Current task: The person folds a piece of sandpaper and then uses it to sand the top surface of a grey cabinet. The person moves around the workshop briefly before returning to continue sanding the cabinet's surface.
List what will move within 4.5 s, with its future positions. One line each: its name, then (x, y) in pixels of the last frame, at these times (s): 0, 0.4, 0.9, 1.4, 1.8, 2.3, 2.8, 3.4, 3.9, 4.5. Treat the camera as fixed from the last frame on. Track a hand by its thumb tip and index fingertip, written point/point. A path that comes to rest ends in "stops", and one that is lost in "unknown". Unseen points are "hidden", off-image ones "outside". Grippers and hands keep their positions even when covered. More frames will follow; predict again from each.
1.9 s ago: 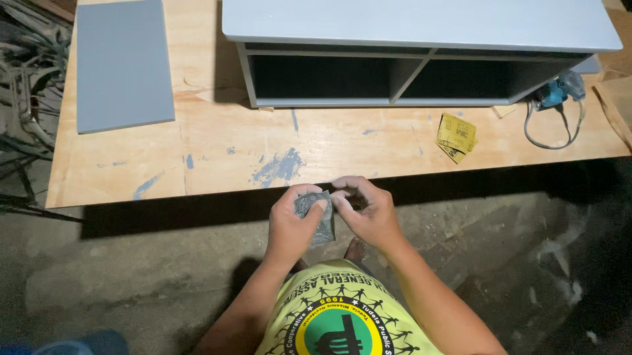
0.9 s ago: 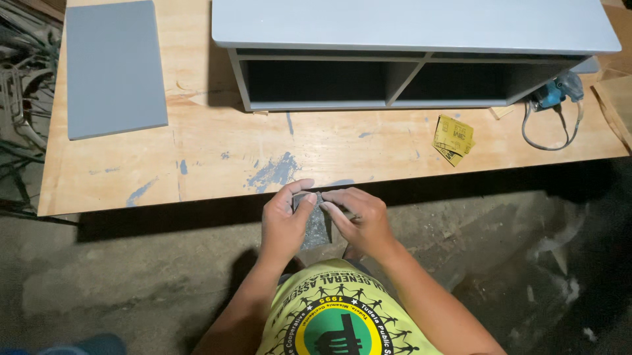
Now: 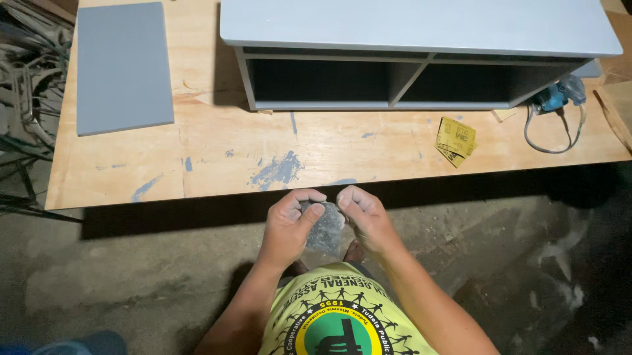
dark grey sandpaper piece: (325, 227) (324, 220) (335, 225) (342, 227) (345, 228) (369, 207) (439, 180) (496, 173) (501, 168) (472, 156)
left hand: (320, 207)/(322, 200) (324, 209)/(320, 200) (325, 214)/(333, 209) (341, 218)/(345, 212) (348, 214)/(351, 211) (358, 196)/(361, 193) (428, 178)/(436, 174) (490, 165)/(495, 166) (500, 158)/(500, 158) (463, 136)/(468, 137)
right hand: (339, 197)/(339, 212) (329, 210)/(332, 199) (343, 205)/(338, 203) (354, 210)/(347, 201) (359, 212)/(352, 203) (389, 195)/(398, 184) (449, 172)/(448, 171) (497, 165)/(498, 164) (502, 158)/(503, 159) (474, 140)/(471, 134)

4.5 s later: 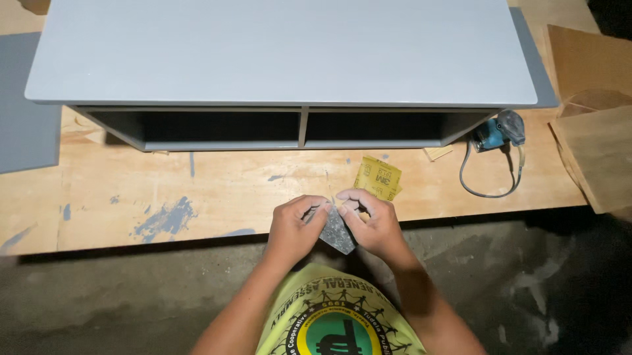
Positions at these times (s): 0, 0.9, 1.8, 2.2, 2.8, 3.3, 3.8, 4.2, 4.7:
dark grey sandpaper piece: (336, 230) (277, 195) (277, 190) (277, 185) (275, 184) (273, 186) (258, 195) (242, 195) (249, 197)
left hand: (325, 207)/(331, 207) (261, 177)/(267, 173) (262, 179)/(266, 175) (260, 177)/(266, 172) (260, 170)/(264, 168) (259, 173)/(265, 168) (241, 186)/(246, 182) (228, 189)/(233, 184) (235, 188)/(241, 184)
right hand: (344, 209)/(340, 201) (292, 177)/(292, 176) (315, 131)/(316, 131) (327, 131)/(324, 135) (303, 139)/(316, 141) (307, 133)/(317, 138) (303, 131)/(324, 140) (314, 127)/(323, 138) (285, 122)/(297, 130)

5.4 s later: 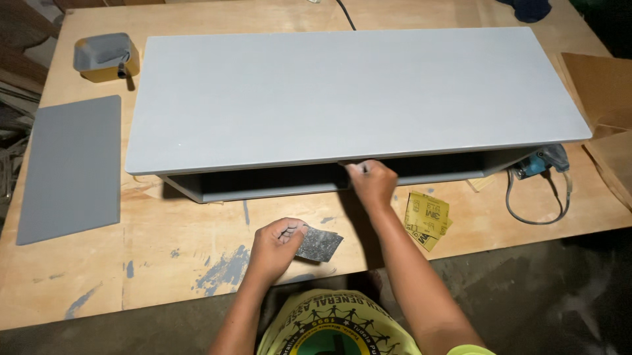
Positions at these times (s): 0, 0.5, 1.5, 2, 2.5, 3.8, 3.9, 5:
dark grey sandpaper piece: (318, 244) (342, 241) (360, 233) (362, 235) (362, 235) (376, 214) (374, 215) (361, 235)
left hand: (302, 237)/(308, 230) (326, 231)/(332, 224) (346, 227)/(347, 218) (342, 233)/(350, 219) (344, 240)/(351, 220) (371, 212)/(375, 205) (370, 212)/(376, 204) (363, 235)/(373, 230)
right hand: (351, 168)/(360, 174) (444, 180)/(439, 182) (383, 220)/(376, 211) (379, 229)/(380, 219) (378, 228)/(377, 222) (407, 208)/(405, 203) (394, 214)/(391, 210) (379, 228)/(378, 230)

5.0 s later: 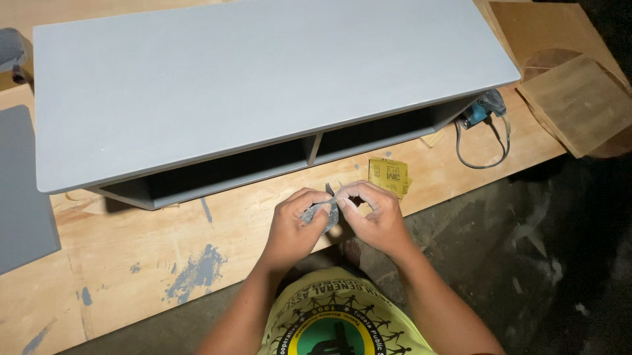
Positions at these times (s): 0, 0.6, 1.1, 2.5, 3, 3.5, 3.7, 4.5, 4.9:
dark grey sandpaper piece: (323, 210) (350, 215) (434, 218) (472, 204) (498, 194) (571, 165) (594, 150) (620, 90) outside
left hand: (325, 209)/(334, 203) (349, 197)/(349, 190) (424, 208)/(426, 204) (476, 187)/(479, 184) (506, 195)/(504, 186) (579, 168)/(578, 161) (592, 150)/(599, 143) (619, 91)/(613, 80) outside
right hand: (339, 200)/(338, 201) (358, 196)/(355, 190) (452, 196)/(447, 173) (479, 187)/(475, 175) (504, 194)/(509, 176) (575, 172)/(579, 154) (603, 150)/(607, 132) outside outside

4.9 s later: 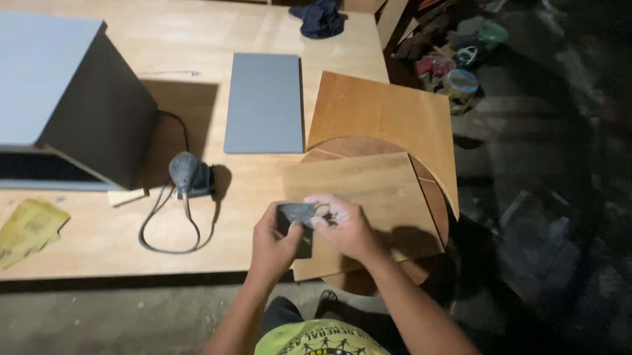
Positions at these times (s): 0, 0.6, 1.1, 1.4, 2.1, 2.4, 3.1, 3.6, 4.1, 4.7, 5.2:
dark grey sandpaper piece: (297, 223) (448, 217) (551, 152) (572, 119) (566, 75) (568, 62) (562, 61) (548, 51) (571, 42) (599, 36) (605, 55)
left hand: (296, 225)/(298, 212) (460, 212)/(455, 199) (570, 152)/(568, 138) (589, 114)/(582, 108) (570, 83)/(570, 74) (571, 63)/(571, 59) (559, 61)/(559, 57) (549, 53)/(543, 47) (565, 44)/(562, 38) (591, 43)/(589, 32) (607, 51)/(599, 52)
right hand: (317, 222)/(309, 203) (464, 207)/(464, 189) (557, 142)/(555, 131) (574, 108)/(574, 103) (573, 74)/(569, 65) (572, 59)/(569, 52) (568, 54)/(562, 47) (555, 45)/(552, 39) (583, 30)/(575, 27) (608, 23)/(610, 19) (602, 47)/(597, 42)

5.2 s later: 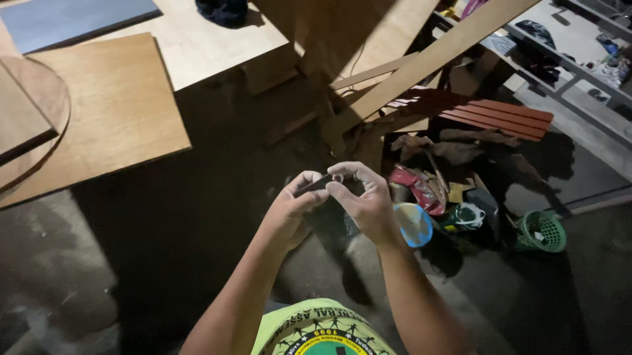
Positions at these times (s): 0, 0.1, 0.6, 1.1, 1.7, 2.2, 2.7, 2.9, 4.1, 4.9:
dark grey sandpaper piece: (325, 200) (318, 209) (236, 242) (175, 280) (186, 238) (159, 221) (55, 146) (21, 116) outside outside
left hand: (332, 196)/(321, 187) (321, 198)/(312, 191) (220, 232)/(225, 226) (179, 263)/(186, 264) (189, 224)/(189, 215) (162, 209)/(162, 200) (62, 137)/(65, 128) (19, 103)/(24, 96) outside outside
right hand: (326, 182)/(330, 169) (314, 185)/(318, 173) (236, 213)/(237, 210) (172, 251)/(172, 253) (180, 211)/(177, 210) (148, 197)/(146, 194) (45, 119)/(45, 119) (14, 90)/(11, 88) outside outside

